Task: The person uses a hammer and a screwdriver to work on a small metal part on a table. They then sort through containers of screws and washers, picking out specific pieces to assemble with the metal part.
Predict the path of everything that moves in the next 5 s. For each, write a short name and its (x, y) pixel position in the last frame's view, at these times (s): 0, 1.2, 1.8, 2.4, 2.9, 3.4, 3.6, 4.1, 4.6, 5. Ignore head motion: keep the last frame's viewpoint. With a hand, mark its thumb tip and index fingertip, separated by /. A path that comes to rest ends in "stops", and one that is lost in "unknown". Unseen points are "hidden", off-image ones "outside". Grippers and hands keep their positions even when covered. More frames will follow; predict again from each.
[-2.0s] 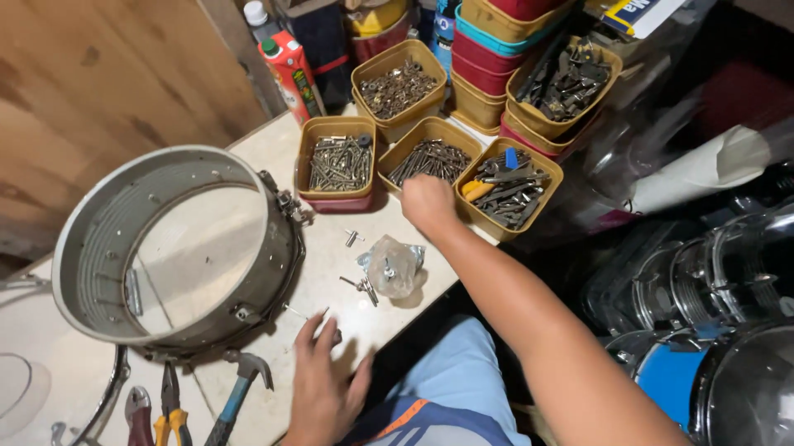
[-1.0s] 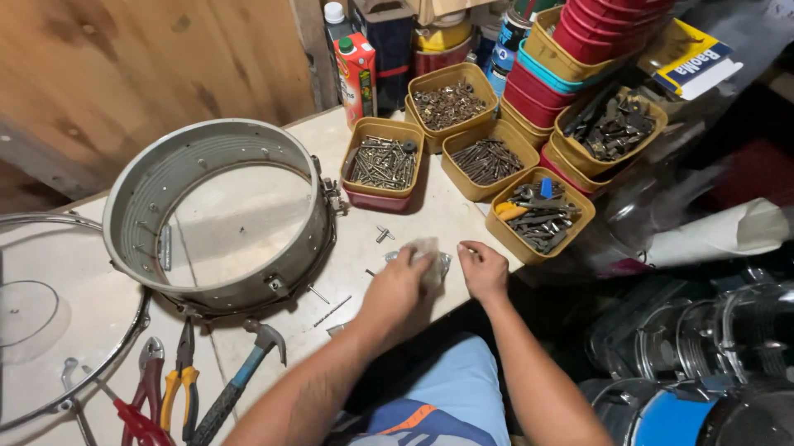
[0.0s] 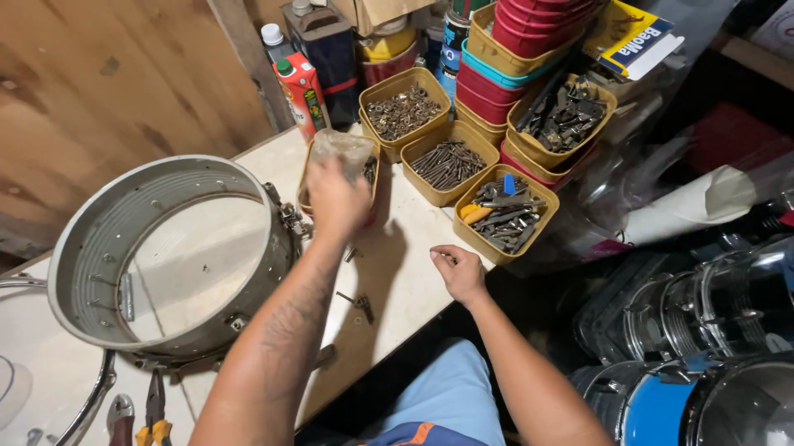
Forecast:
clear plastic bag of washers: (342, 151) (345, 176) (460, 143) stops
tan and red nested tub of silver screws: (341, 176) (341, 176) (330, 173) (349, 181) (384, 162) (456, 145) stops
tan tub of rusty nuts and washers: (404, 109) (404, 109) (404, 109) (404, 109) (404, 109) (404, 109) (404, 109) (402, 110) (397, 116) (363, 154)
left hand: (359, 181)/(342, 162) (377, 195)/(370, 197) (360, 197)/(358, 199) (377, 215)/(375, 222) (401, 225)/(400, 217) (452, 181)/(452, 182) (445, 184)/(439, 165) (389, 162)/(386, 166) (385, 171)/(381, 173) (397, 228)/(389, 217)

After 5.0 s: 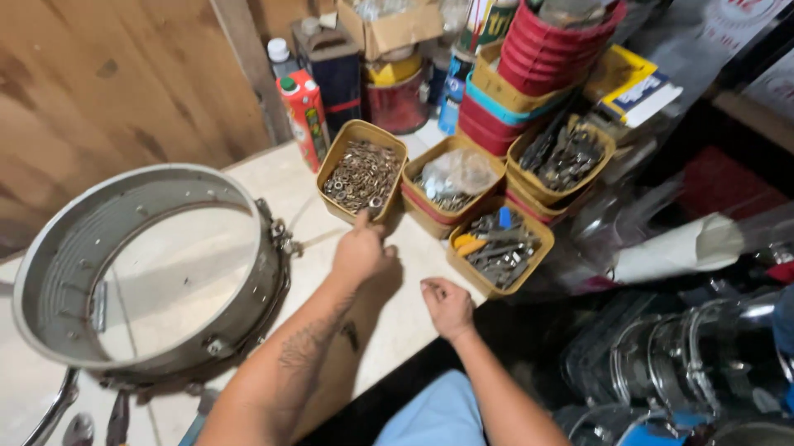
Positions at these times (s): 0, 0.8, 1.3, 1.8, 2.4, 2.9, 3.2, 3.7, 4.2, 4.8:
tan tub of rusty nuts and washers: (361, 173) (381, 243) stops
left hand: (390, 252)/(383, 240) (432, 343)/(430, 330) (358, 424)/(358, 412) (275, 426)/(268, 431) (271, 422)/(264, 431) (266, 429)/(261, 432) (261, 440)/(257, 439) outside outside (101, 438)/(100, 433)
right hand: (425, 288)/(422, 284) (470, 268)/(453, 270) (455, 326)/(446, 324) (318, 389)/(312, 374) (310, 395)/(305, 388) (305, 389)/(305, 384) (306, 381)/(309, 381) (311, 376)/(314, 376) (315, 368)/(319, 371) (328, 354)/(330, 351)

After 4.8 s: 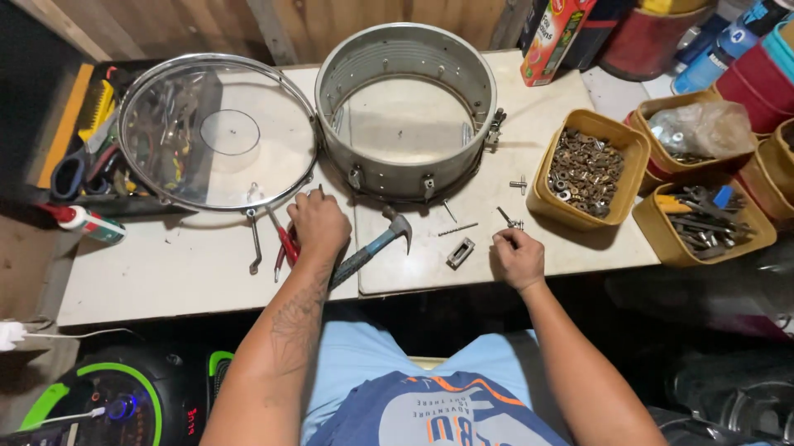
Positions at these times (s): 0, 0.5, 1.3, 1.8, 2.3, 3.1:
left hand: (334, 211)/(332, 209) (356, 202)/(336, 190) (444, 262)/(443, 237) (449, 262)/(446, 239) (448, 258)/(447, 235) (442, 262)/(441, 239)
right hand: (496, 237)/(496, 235) (498, 235)/(495, 234) (585, 240)/(553, 234) (533, 257)/(524, 250) (548, 255)/(535, 253) (604, 210)/(579, 185)

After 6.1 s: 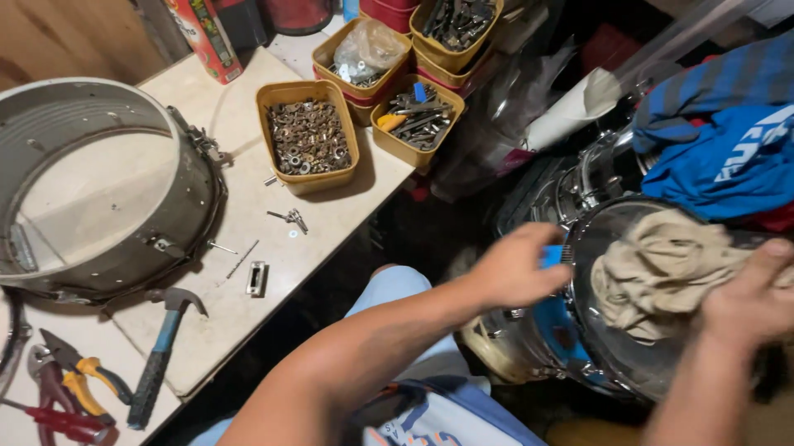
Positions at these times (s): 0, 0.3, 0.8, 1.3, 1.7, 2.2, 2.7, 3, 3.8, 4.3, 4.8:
beige cloth rag: (666, 273) (664, 261) (673, 265) (701, 304) (678, 305) stops
small metal spring: hidden hidden hidden hidden (364, 266) (326, 301) (334, 298) (327, 306) (312, 287) (266, 296) (226, 305)
left hand: (562, 271)/(562, 243) (650, 258)/(646, 250) (655, 262)/(654, 247) (456, 225)/(458, 215) (354, 274)/(364, 244) (293, 326)/(289, 273) (321, 307)/(323, 295) (322, 308)/(325, 305) (302, 287)/(308, 291) (255, 273)/(260, 269) (215, 308)/(210, 300)
right hand: (784, 252)/(763, 262) (677, 260)/(685, 236) (672, 267)/(670, 252) (708, 272)/(719, 252) (458, 269)/(455, 248) (316, 306)/(311, 297) (315, 304)/(313, 296) (320, 305)/(319, 301) (309, 278)/(307, 271) (321, 191)/(317, 188) (302, 139)/(319, 137)

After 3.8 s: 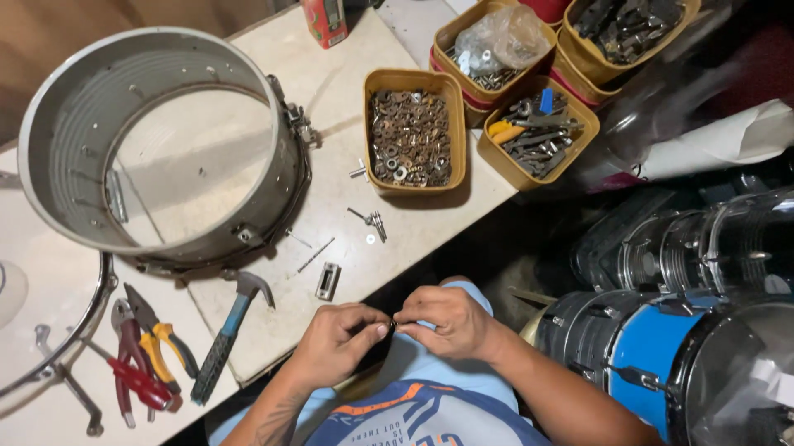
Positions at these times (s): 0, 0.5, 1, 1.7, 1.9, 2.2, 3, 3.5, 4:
small metal spring: (392, 325) (339, 314) (296, 305) (305, 294) stops
left hand: (383, 325)/(387, 328) (335, 292)/(339, 284) (286, 310)/(282, 301) (294, 306)/(292, 294) stops
right hand: (397, 327)/(396, 317) (419, 212)/(414, 206) (406, 141)/(424, 140) (407, 144)/(413, 135) (416, 143)/(416, 137) (434, 183)/(455, 166) (485, 200)/(477, 194) (463, 159)/(466, 151) (429, 123)/(421, 108)

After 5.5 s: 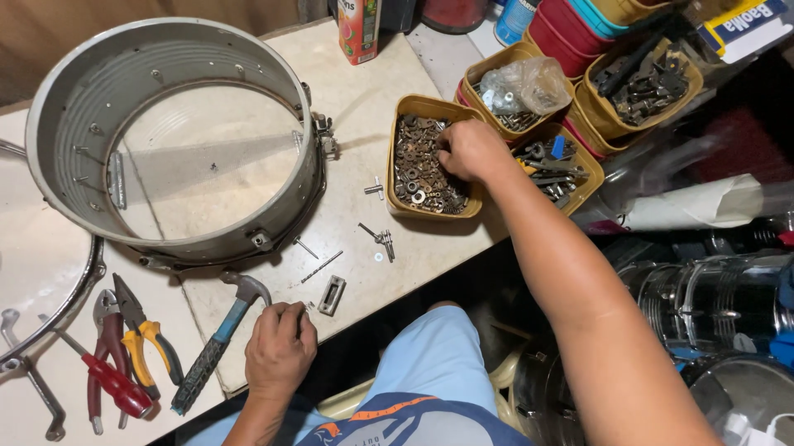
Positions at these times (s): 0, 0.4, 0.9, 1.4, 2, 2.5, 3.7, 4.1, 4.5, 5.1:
small threaded metal insert: hidden hidden hidden hidden hidden hidden hidden (493, 215) (501, 238) (460, 303)
right hand: (442, 153)/(443, 145) (470, 122)/(469, 119) (435, 161)/(432, 149) (443, 147)/(439, 144) (470, 168)/(448, 158) (472, 176)/(444, 152) (465, 180)/(476, 167) (486, 218)/(497, 212) (496, 242)/(504, 232) (472, 292)/(471, 296)

